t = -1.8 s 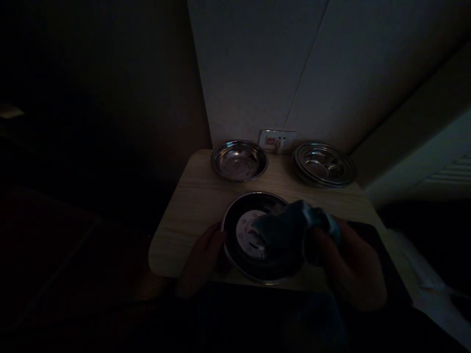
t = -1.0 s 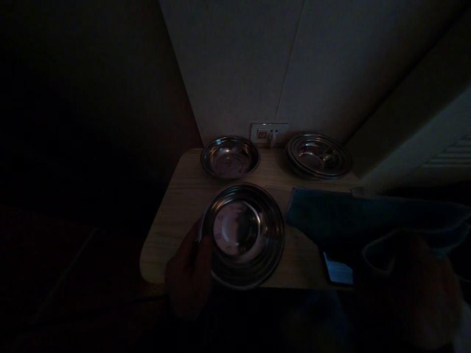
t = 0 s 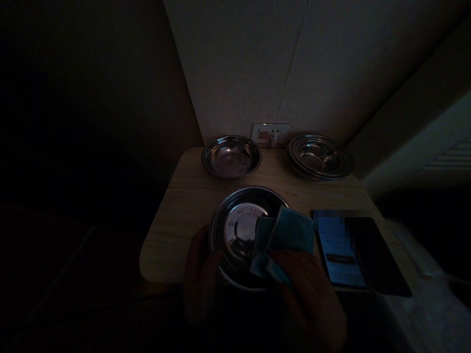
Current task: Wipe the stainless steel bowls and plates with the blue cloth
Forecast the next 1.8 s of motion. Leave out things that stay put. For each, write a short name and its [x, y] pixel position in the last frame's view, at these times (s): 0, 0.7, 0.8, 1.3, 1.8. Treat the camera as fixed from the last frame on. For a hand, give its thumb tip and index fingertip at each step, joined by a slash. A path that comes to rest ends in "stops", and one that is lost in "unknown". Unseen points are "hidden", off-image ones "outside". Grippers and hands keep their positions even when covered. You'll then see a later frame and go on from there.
blue cloth: [283, 243] [285, 225] [292, 226] [267, 207] [258, 207]
left hand: [217, 244]/[212, 226] [215, 237]/[217, 214] [213, 234]/[218, 214] [212, 233]/[222, 222] [216, 239]/[218, 229]
right hand: [283, 278]/[270, 257] [299, 247]/[291, 229] [296, 244]/[290, 224] [243, 222]/[237, 218] [237, 215]/[235, 215]

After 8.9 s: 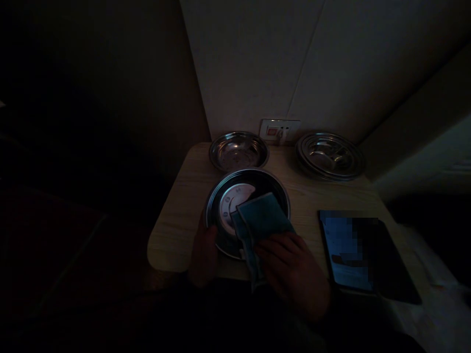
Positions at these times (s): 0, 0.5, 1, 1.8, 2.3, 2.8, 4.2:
blue cloth: [262, 229] [247, 227] [247, 226] [244, 227] [239, 225] [245, 225] [250, 221]
left hand: [214, 221]/[216, 204] [213, 218]/[216, 217] [205, 216]/[216, 215] [206, 218]/[218, 220] stops
right hand: [263, 262]/[251, 252] [236, 262]/[230, 250] [234, 259]/[229, 248] [237, 260]/[231, 251] [233, 262]/[228, 251] [235, 262]/[232, 254] [237, 257]/[234, 247]

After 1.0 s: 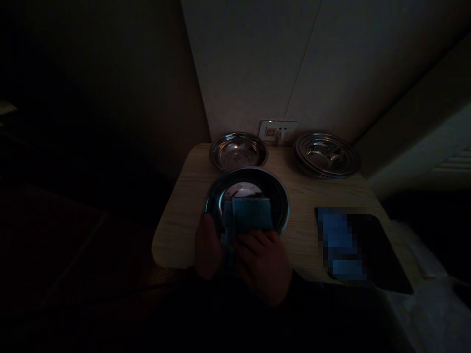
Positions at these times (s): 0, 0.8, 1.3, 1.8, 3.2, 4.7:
right hand: [236, 254]/[230, 244] [238, 255]/[232, 247] [234, 258]/[229, 247] [237, 257]/[233, 250] [238, 252]/[235, 244] [231, 259]/[231, 255]

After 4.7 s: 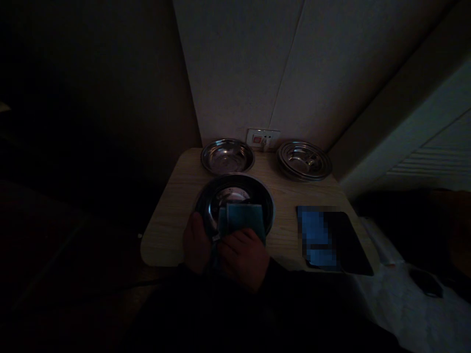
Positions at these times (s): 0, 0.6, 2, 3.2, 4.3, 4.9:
large stainless steel bowl: [234, 213] [238, 213] [240, 214] [240, 210] stops
blue cloth: [241, 225] [249, 226] [269, 225] [246, 223] [252, 223] [258, 221]
left hand: [197, 214]/[209, 215] [198, 214]/[211, 214] [205, 216]/[210, 208] [211, 216]/[211, 212] stops
right hand: [220, 256]/[221, 251] [231, 254]/[227, 251] [266, 254]/[255, 248] [229, 249]/[227, 249] [231, 248]/[230, 249] [243, 248]/[238, 249]

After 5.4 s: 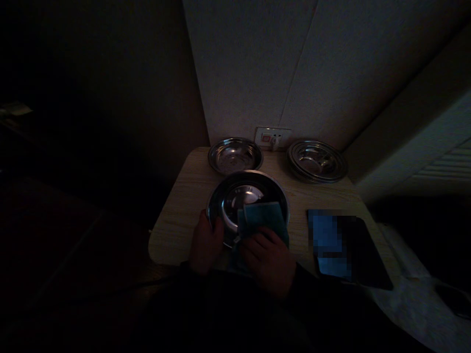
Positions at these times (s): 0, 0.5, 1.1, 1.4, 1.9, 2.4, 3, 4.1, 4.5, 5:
blue cloth: [261, 225] [270, 223] [260, 225] [276, 222] [278, 220] [282, 220] [262, 223] [274, 226] [274, 226] [270, 226]
left hand: [219, 215]/[218, 213] [229, 216]/[222, 208] [221, 219]/[220, 218] [223, 219]/[221, 219] [222, 219]/[221, 217] [224, 220]/[222, 218] [222, 221]/[221, 220] [205, 213]/[214, 208] stops
right hand: [241, 252]/[237, 251] [258, 253]/[250, 250] [238, 251]/[237, 253] [262, 250]/[256, 250] [263, 251]/[257, 250] [267, 251]/[260, 250] [247, 251]/[242, 248] [266, 260]/[255, 254] [263, 259]/[252, 255] [260, 258]/[252, 257]

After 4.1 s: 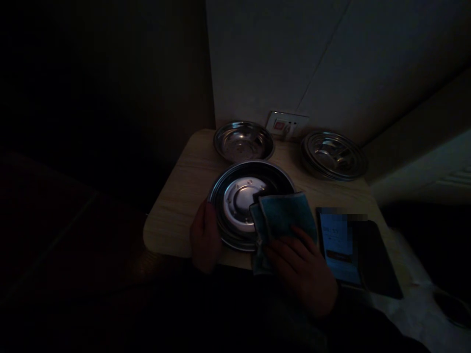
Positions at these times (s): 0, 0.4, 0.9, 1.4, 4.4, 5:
blue cloth: [284, 224] [283, 223] [280, 223] [282, 218] [266, 226] [271, 227]
right hand: [273, 259]/[260, 252] [269, 258]/[257, 252] [266, 257]/[257, 254] [271, 255]/[259, 251] [241, 259]/[236, 258] [253, 262]/[245, 260]

